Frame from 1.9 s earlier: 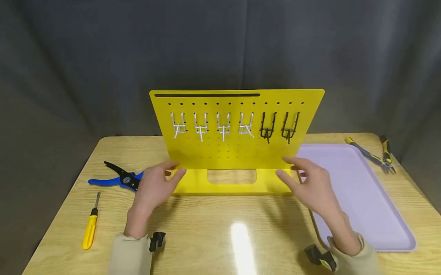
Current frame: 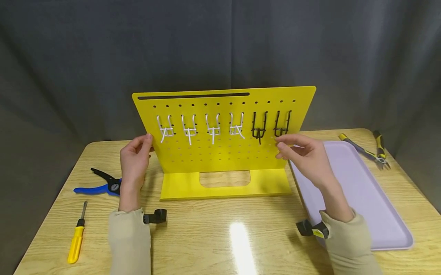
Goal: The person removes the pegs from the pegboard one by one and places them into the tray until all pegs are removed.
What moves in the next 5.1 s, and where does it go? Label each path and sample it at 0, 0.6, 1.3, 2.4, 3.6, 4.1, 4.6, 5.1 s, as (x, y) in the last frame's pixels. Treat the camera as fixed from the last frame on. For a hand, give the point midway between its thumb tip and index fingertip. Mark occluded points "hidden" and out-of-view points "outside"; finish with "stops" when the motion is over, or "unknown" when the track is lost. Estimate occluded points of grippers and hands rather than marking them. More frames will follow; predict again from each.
black wire peg hook: (281, 127) (281, 128) (290, 139) (311, 156) (306, 165) stops
right hand: (276, 142) (282, 140) (300, 143) (314, 147) (310, 151) (314, 143) (294, 136) (260, 145)

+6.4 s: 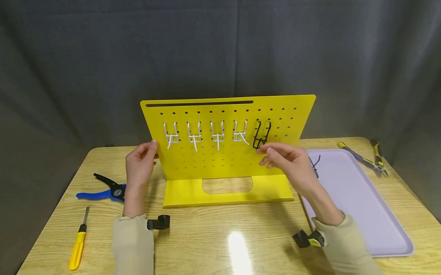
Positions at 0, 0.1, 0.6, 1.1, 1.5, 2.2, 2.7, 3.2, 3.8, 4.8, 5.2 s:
black wire peg hook: (261, 136) (262, 139) (268, 154) (294, 154) (329, 149) (330, 166) (327, 169) stops
right hand: (261, 150) (263, 150) (278, 157) (303, 154) (336, 147) (332, 153) (328, 153) (329, 151) (306, 143) (248, 140) (242, 143)

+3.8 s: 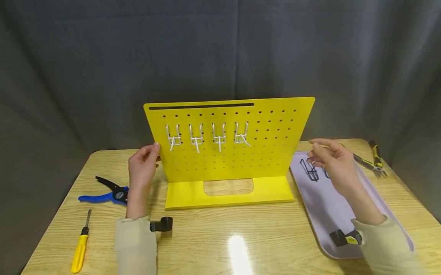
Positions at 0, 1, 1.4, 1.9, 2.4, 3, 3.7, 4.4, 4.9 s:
white wire peg hook: (240, 135) (240, 135) (241, 135) (241, 135) (242, 143) (265, 157) (296, 175) (313, 191) (309, 192)
right hand: (306, 144) (249, 142) (243, 144) (241, 146) (247, 145) (270, 157) (300, 169) (315, 183) (312, 181)

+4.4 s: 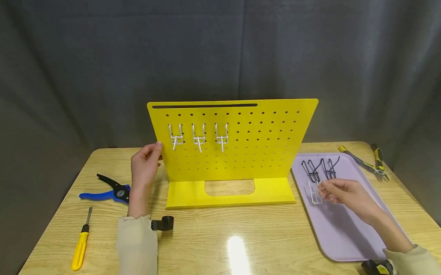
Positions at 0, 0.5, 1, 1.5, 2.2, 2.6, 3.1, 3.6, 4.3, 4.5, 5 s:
white wire peg hook: (222, 137) (222, 137) (222, 137) (222, 137) (222, 137) (222, 137) (222, 136) (219, 140) (242, 167) (253, 170) (289, 168)
right hand: (316, 184) (313, 183) (316, 172) (290, 173) (233, 157) (220, 151) (220, 148) (223, 146) (249, 165) (260, 166) (295, 166)

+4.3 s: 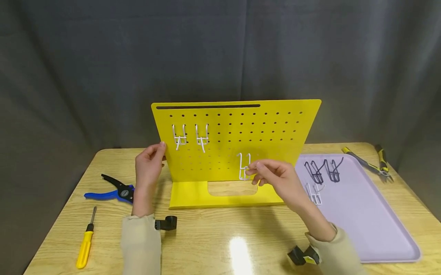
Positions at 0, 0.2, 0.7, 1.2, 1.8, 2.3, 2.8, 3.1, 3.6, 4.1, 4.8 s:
white wire peg hook: (245, 167) (256, 170) (292, 168) (336, 175) (335, 193) (330, 193) stops
right hand: (251, 165) (263, 167) (297, 167) (337, 173) (335, 185) (329, 183) (329, 168) (300, 168) (252, 175) (218, 158) (201, 152)

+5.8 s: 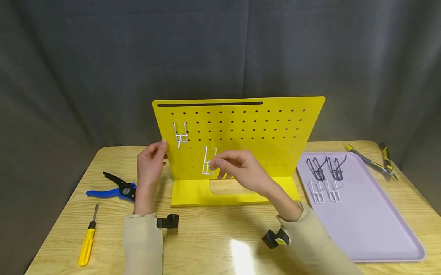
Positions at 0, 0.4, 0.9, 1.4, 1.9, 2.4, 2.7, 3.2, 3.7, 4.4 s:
white wire peg hook: (209, 162) (228, 180) (267, 181) (324, 181) (361, 195) (361, 196) (355, 192) stops
right hand: (215, 164) (233, 177) (273, 178) (329, 175) (363, 186) (359, 185) (354, 183) (353, 174) (344, 159) (269, 161)

